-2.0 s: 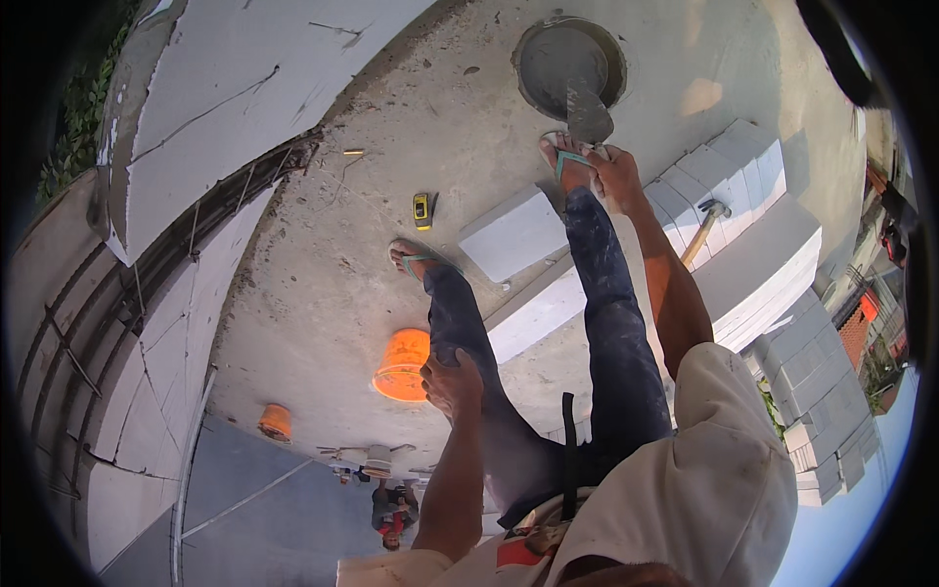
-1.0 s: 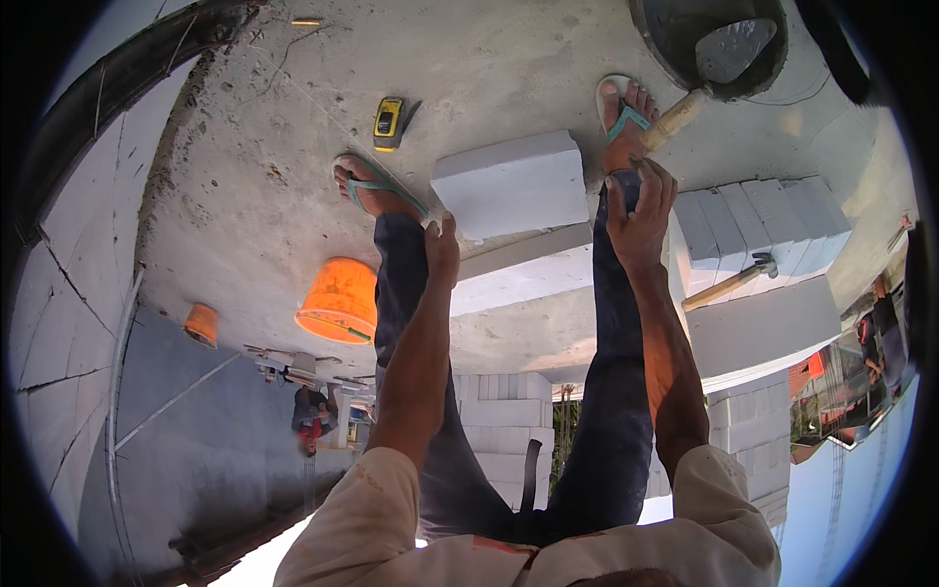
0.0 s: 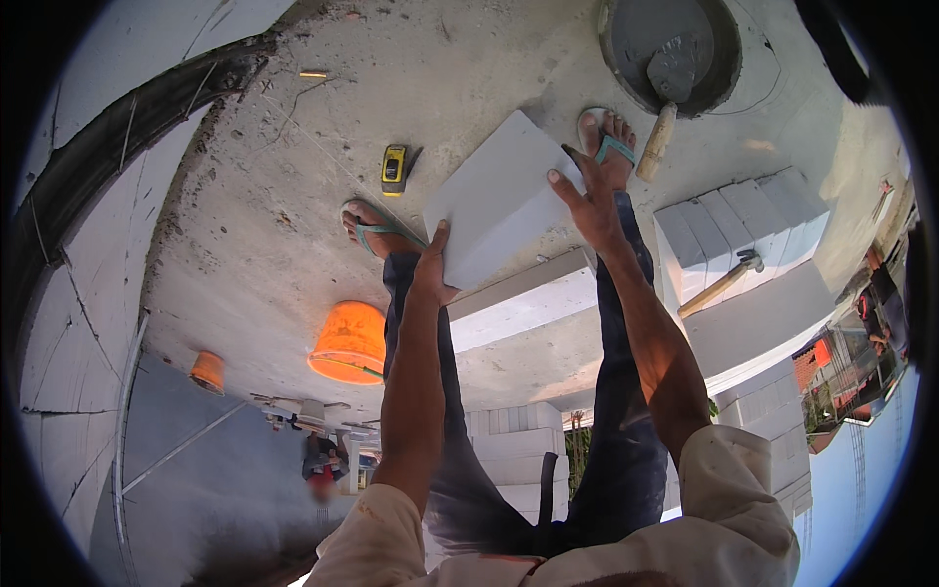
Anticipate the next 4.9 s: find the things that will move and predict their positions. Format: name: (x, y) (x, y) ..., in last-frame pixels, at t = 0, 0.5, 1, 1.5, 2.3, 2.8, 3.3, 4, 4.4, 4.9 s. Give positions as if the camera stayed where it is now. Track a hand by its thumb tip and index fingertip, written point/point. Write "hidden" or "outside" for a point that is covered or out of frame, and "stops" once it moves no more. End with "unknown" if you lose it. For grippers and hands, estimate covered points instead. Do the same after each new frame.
short white concrete block: (499, 201) (578, 322) (855, 398) hidden hidden hidden hidden hidden hidden hidden
left hand: (444, 224)/(468, 223) (498, 357)/(523, 333) (765, 465)/(769, 400) (473, 477)/(452, 440) (431, 499)/(431, 457) (554, 475)/(565, 455) (525, 453)/(537, 430) (485, 481)/(497, 452) (493, 453)/(503, 423) (496, 466)/(497, 434)
right hand: (554, 172)/(561, 155) (641, 361)/(690, 277) (852, 463)/(884, 352) unknown

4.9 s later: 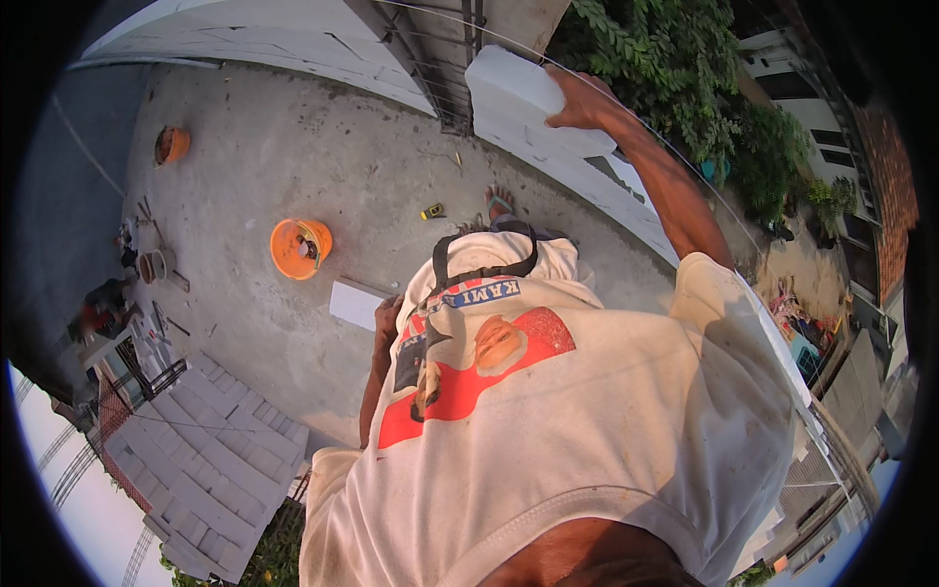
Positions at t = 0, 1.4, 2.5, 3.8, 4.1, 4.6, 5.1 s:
claw hammer with wooden handle: hidden hidden hidden (492, 386) (510, 379) (572, 320) (628, 220)
left hand: (405, 298)/(408, 295) (427, 292)/(431, 280) (427, 315)/(420, 306) (432, 349)/(435, 302) (449, 326)/(449, 295) (445, 266)/(441, 260) (482, 123)/(489, 109)
right hand: (553, 122)/(548, 70) (527, 241)/(543, 218) (488, 331)/(503, 330) (494, 377)/(494, 385) (508, 372)/(507, 375) (562, 324)/(573, 316) (613, 235)/(639, 213)

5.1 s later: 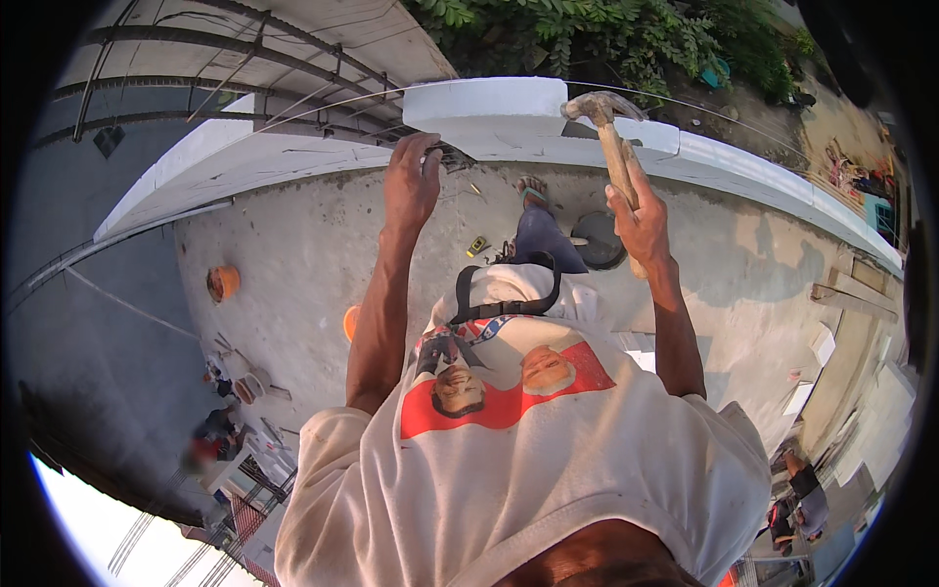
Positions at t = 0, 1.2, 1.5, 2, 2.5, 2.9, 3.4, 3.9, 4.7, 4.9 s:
claw hammer with wooden handle: (618, 169) (588, 115) (581, 116) (566, 125) (553, 124) (541, 119) (542, 130) (547, 139) (543, 127) (541, 127)
left hand: (437, 158)/(435, 142) (466, 130)/(467, 95) (468, 128)/(470, 96) (471, 130)/(469, 95) (461, 127)/(457, 98) (430, 135)/(427, 129) (431, 136)/(431, 133) stops
right hand: (611, 191)/(625, 155) (606, 148)/(598, 125) (602, 153)/(592, 130) (594, 158)/(581, 136) (583, 160)/(568, 133) (570, 152)/(560, 133) (573, 157)/(555, 138) (575, 169)/(545, 142) (573, 155)/(542, 130) (568, 155)/(553, 137)

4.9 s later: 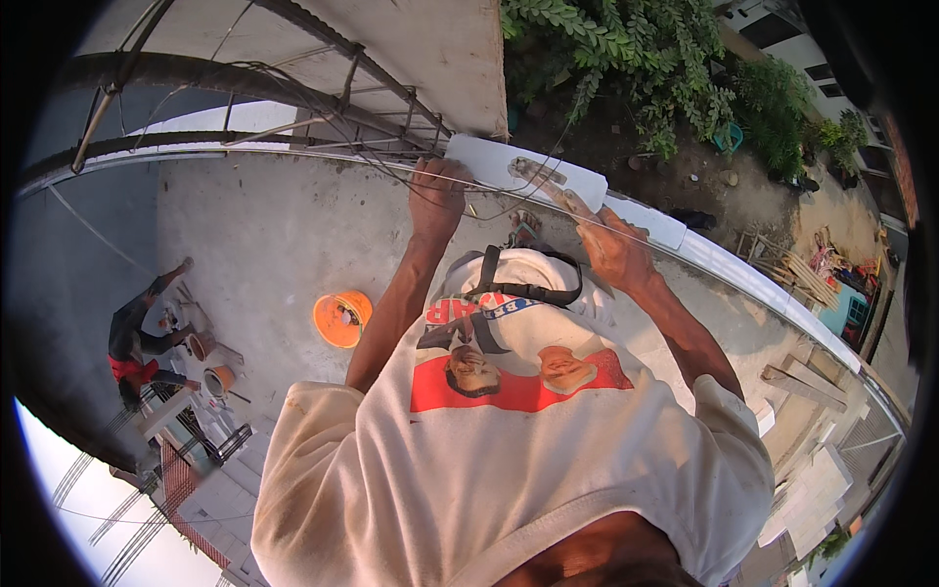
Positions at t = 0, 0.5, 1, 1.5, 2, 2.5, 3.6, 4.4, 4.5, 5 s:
steel trowel with wooden handle: hidden hidden (569, 278) (569, 278) (569, 278) (565, 280) (577, 298) (667, 242) (655, 243) (668, 242)
claw hammer with wooden handle: (571, 203) (600, 269) (561, 381) (533, 397) (598, 348) stops
left hand: (461, 178)/(462, 173) (470, 190)/(472, 169) (463, 304)/(466, 292) (468, 345)/(474, 326) (490, 355)/(490, 333) (493, 347)/(489, 331) stops
right hand: (585, 234)/(577, 213) (593, 287)/(608, 284) (551, 377)/(548, 378) (533, 402)/(532, 402) (585, 362)/(595, 355) (551, 268)/(545, 276) (549, 312)/(549, 313) (639, 265)/(658, 262) (630, 267)/(649, 263) (646, 263)/(638, 244)

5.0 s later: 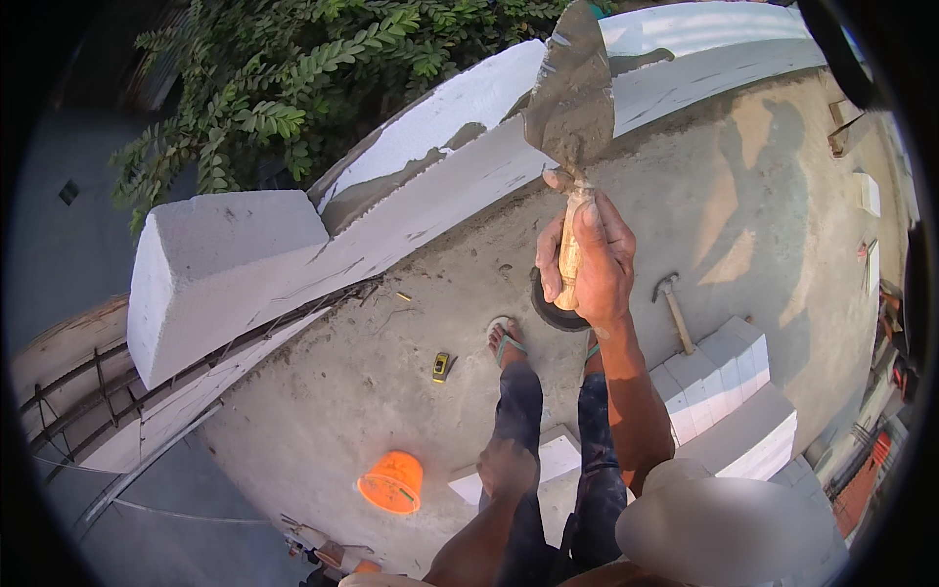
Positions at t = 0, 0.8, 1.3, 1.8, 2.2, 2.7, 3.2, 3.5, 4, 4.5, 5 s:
steel trowel with wooden handle: (572, 120) (586, 301) (578, 321) (486, 140) (661, 57) (592, 301) (587, 312) (644, 240) (731, 36) (713, 47) (596, 320)
right hand: (580, 207)/(543, 185) (580, 324)/(594, 315) (587, 365)/(587, 360) (610, 194)/(576, 141) (717, 157)/(717, 106) (587, 330)/(593, 326) (587, 352)/(594, 343) (649, 319)/(654, 291) (775, 108)/(768, 74) (706, 124)/(719, 95) (585, 355)/(593, 350)

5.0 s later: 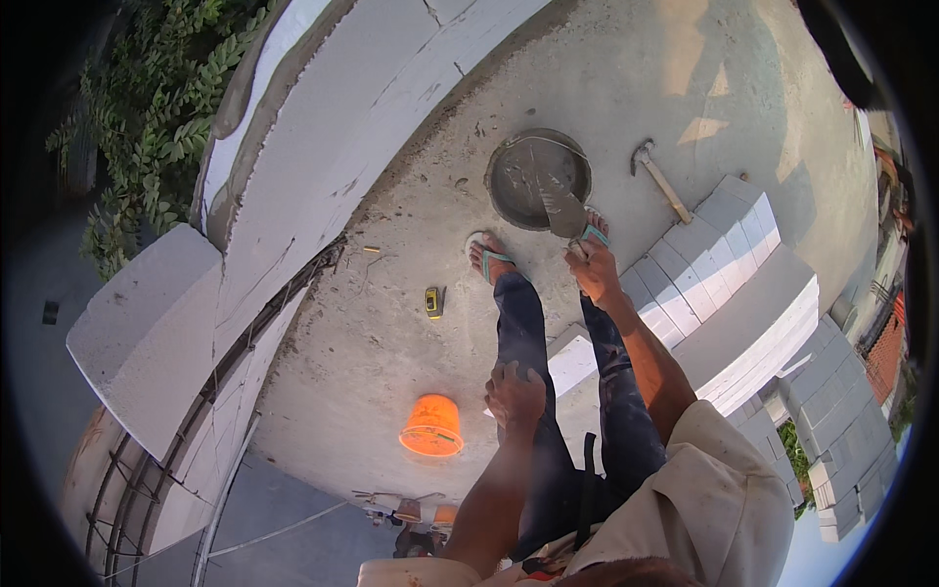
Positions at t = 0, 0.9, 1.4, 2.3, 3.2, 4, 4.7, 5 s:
steel trowel with wooden handle: (566, 214) (581, 99) (559, 68) (546, 212) (241, 253) (257, 400) (516, 208) (516, 208)
left hand: (531, 374)/(515, 366) (531, 376)/(513, 369) (529, 375)/(514, 368) (530, 377)/(514, 367) (531, 372)/(518, 364) (529, 371)/(511, 364) (512, 372)/(498, 364) (506, 355)/(492, 346)
right hand: (569, 253)/(576, 245) (584, 178)/(569, 150) (582, 127)/(590, 102) (560, 248)/(568, 238) (290, 357)/(297, 330) (337, 430)/(309, 397) (573, 312)/(585, 290) (731, 334)/(759, 345)

